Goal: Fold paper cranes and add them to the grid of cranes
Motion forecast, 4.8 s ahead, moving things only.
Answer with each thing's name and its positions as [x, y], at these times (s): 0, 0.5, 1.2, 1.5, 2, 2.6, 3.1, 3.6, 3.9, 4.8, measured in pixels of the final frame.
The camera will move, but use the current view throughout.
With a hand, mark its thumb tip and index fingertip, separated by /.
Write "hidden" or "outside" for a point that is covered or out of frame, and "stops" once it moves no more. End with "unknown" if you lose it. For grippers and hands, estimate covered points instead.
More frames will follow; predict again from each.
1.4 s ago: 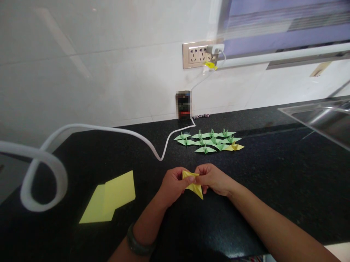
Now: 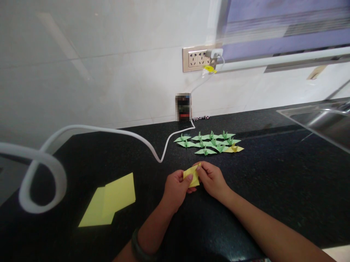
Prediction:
left hand: [194, 174]/[193, 178] [194, 175]/[193, 177] [192, 174]/[193, 177] [194, 175]/[193, 179] [195, 177]/[193, 182] [196, 178]/[193, 181] [194, 176]/[192, 180] [192, 174]/[192, 176] [187, 171]/[188, 173] [182, 167]/[185, 171]
right hand: [198, 168]/[193, 170] [199, 167]/[196, 166] [195, 169]/[193, 168] [192, 172]/[195, 169] [192, 173]/[193, 174] [199, 163]/[194, 172] [193, 171]/[197, 174] [195, 172]/[197, 174] [196, 170]/[198, 173] [189, 179]/[192, 184]

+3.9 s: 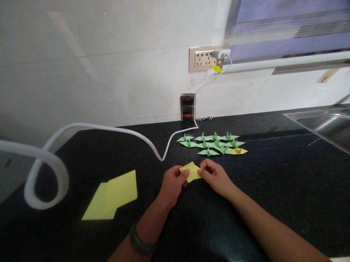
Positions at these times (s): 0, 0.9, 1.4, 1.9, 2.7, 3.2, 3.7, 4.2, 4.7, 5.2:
left hand: [190, 170]/[191, 173] [185, 166]/[188, 171] [194, 174]/[200, 170] [191, 170]/[194, 167] [191, 172]/[194, 165] [196, 174]/[199, 167] [195, 174]/[199, 170] [196, 174]/[200, 170] [194, 172]/[198, 168] [185, 167]/[193, 169]
right hand: [198, 171]/[201, 173] [191, 178]/[194, 184] [193, 181]/[194, 180] [200, 170]/[197, 162] [197, 175]/[194, 161] [198, 170]/[197, 168] [199, 170]/[198, 172] [197, 173]/[191, 172] [198, 176]/[190, 172] [196, 177]/[190, 175]

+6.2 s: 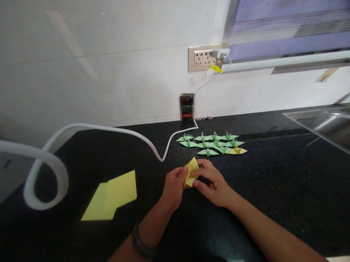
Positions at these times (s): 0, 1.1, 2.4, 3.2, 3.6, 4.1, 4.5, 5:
partly folded yellow paper crane: [191, 172] [195, 175] [195, 177] [191, 174] [192, 176] [193, 177] [192, 180] [193, 181]
left hand: [187, 168]/[194, 169] [190, 170]/[193, 172] [193, 174]/[197, 178] [191, 173]/[195, 176] [191, 170]/[196, 171] [191, 171]/[195, 168] [191, 171]/[194, 169] [193, 174]/[195, 173]
right hand: [197, 180]/[192, 176] [197, 169]/[196, 171] [199, 167]/[197, 170] [197, 173]/[198, 177] [196, 170]/[195, 172] [195, 172]/[195, 174] [194, 175]/[194, 176] [194, 177]/[198, 180]

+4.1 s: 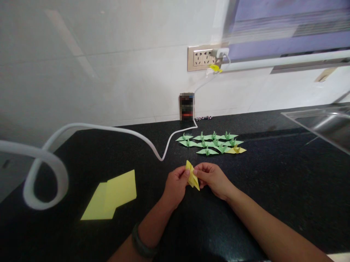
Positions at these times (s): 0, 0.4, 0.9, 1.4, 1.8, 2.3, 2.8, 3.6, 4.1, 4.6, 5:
partly folded yellow paper crane: [192, 176] [191, 179] [192, 180] [191, 181] [192, 181] [193, 182] [194, 182] [194, 182] [196, 183] stops
left hand: [190, 170]/[194, 168] [190, 171]/[193, 168] [192, 173]/[194, 172] [191, 172]/[195, 172] [192, 172]/[197, 169] [193, 174]/[198, 173] [196, 177]/[197, 179] [197, 177]/[199, 184] [198, 178]/[200, 184] stops

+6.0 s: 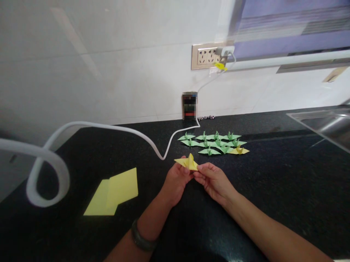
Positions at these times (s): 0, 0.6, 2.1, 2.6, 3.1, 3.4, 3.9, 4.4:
partly folded yellow paper crane: [188, 163] [189, 165] [193, 169] [195, 172] [193, 170] [193, 173] [190, 176] [191, 175]
left hand: [188, 166]/[192, 161] [193, 169]/[195, 173] [192, 171]/[193, 171] [193, 174]/[195, 174] [190, 169]/[190, 169] [192, 171]/[192, 168] [192, 170]/[191, 170] [191, 169]/[191, 173]
right hand: [199, 167]/[202, 168] [195, 171]/[196, 166] [197, 174]/[194, 166] [201, 170]/[201, 175] [201, 164]/[194, 165] [197, 169]/[192, 167] [196, 172]/[190, 169] [193, 172]/[191, 171]

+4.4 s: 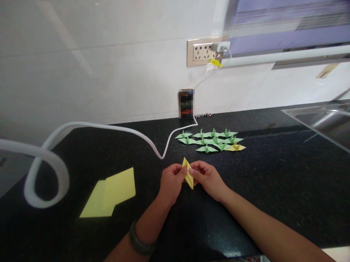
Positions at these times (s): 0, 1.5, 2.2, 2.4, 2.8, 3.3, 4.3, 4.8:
partly folded yellow paper crane: [188, 173] [189, 169] [188, 170] [189, 171] [187, 170] [186, 168] stops
left hand: [188, 167]/[189, 171] [190, 173]/[192, 171] [186, 175]/[191, 168] [187, 176]/[192, 170] [183, 175]/[190, 168] [186, 174]/[190, 168] [188, 173]/[191, 167] [189, 173]/[192, 166]
right hand: [190, 170]/[188, 170] [197, 168]/[196, 169] [198, 173]/[195, 171] [198, 174]/[195, 171] [197, 174]/[195, 173] [198, 173]/[193, 171] [195, 173]/[192, 172] [194, 172]/[190, 171]

